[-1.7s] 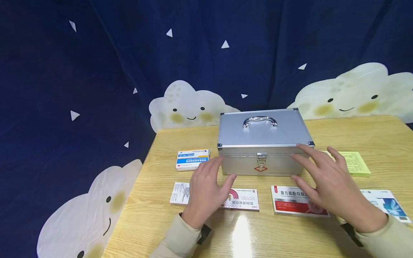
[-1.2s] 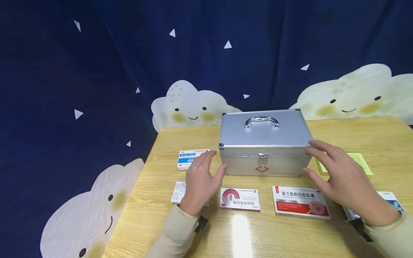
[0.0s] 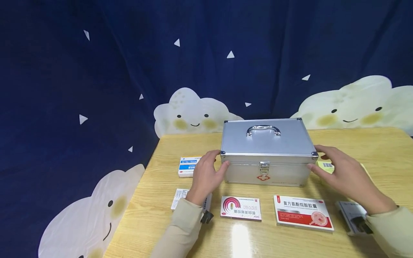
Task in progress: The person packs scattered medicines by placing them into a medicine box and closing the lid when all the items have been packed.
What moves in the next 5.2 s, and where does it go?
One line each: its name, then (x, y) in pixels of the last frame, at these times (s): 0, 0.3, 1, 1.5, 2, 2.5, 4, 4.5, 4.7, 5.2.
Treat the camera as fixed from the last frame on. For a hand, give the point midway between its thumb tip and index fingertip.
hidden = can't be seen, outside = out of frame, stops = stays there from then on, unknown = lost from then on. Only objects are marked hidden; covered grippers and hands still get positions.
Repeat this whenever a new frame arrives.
silver metal medicine case with hinged lid: (268, 150) (268, 150) (268, 150) (268, 150) (268, 149) (268, 149) (268, 145) (268, 145) stops
left hand: (226, 156) (228, 157) (227, 159) (228, 159) (227, 159) (227, 157) (225, 147) (224, 144) (224, 141) (224, 139)
right hand: (312, 156) (310, 157) (310, 161) (310, 159) (309, 160) (310, 157) (311, 148) (311, 146) (312, 142) (313, 139)

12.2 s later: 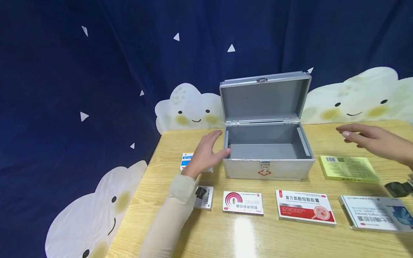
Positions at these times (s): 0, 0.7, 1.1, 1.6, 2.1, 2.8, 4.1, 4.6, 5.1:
right hand: (340, 132) (343, 141) (341, 144) (339, 146) (338, 149) (333, 159) (331, 170) stops

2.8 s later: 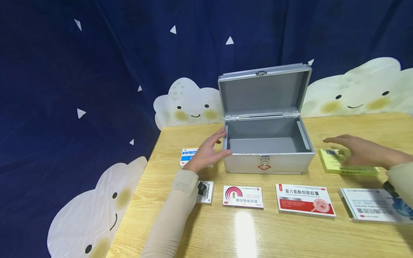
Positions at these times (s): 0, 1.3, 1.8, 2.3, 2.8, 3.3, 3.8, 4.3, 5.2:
yellow-green medicine carton: (348, 161) (347, 162) (348, 162) (348, 161) (351, 149) (350, 141) (346, 134) (340, 120) (292, 122)
right hand: (333, 153) (330, 164) (331, 166) (330, 165) (334, 154) (334, 147) (328, 141) (322, 128) (277, 129)

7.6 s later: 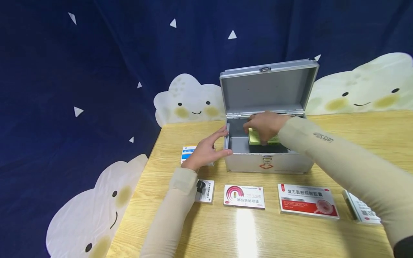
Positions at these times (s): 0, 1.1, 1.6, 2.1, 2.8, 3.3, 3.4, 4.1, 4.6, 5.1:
yellow-green medicine carton: (269, 134) (278, 140) (279, 141) (276, 143) (277, 144) (277, 144) (277, 144) (281, 143) stops
right hand: (257, 139) (268, 139) (269, 142) stops

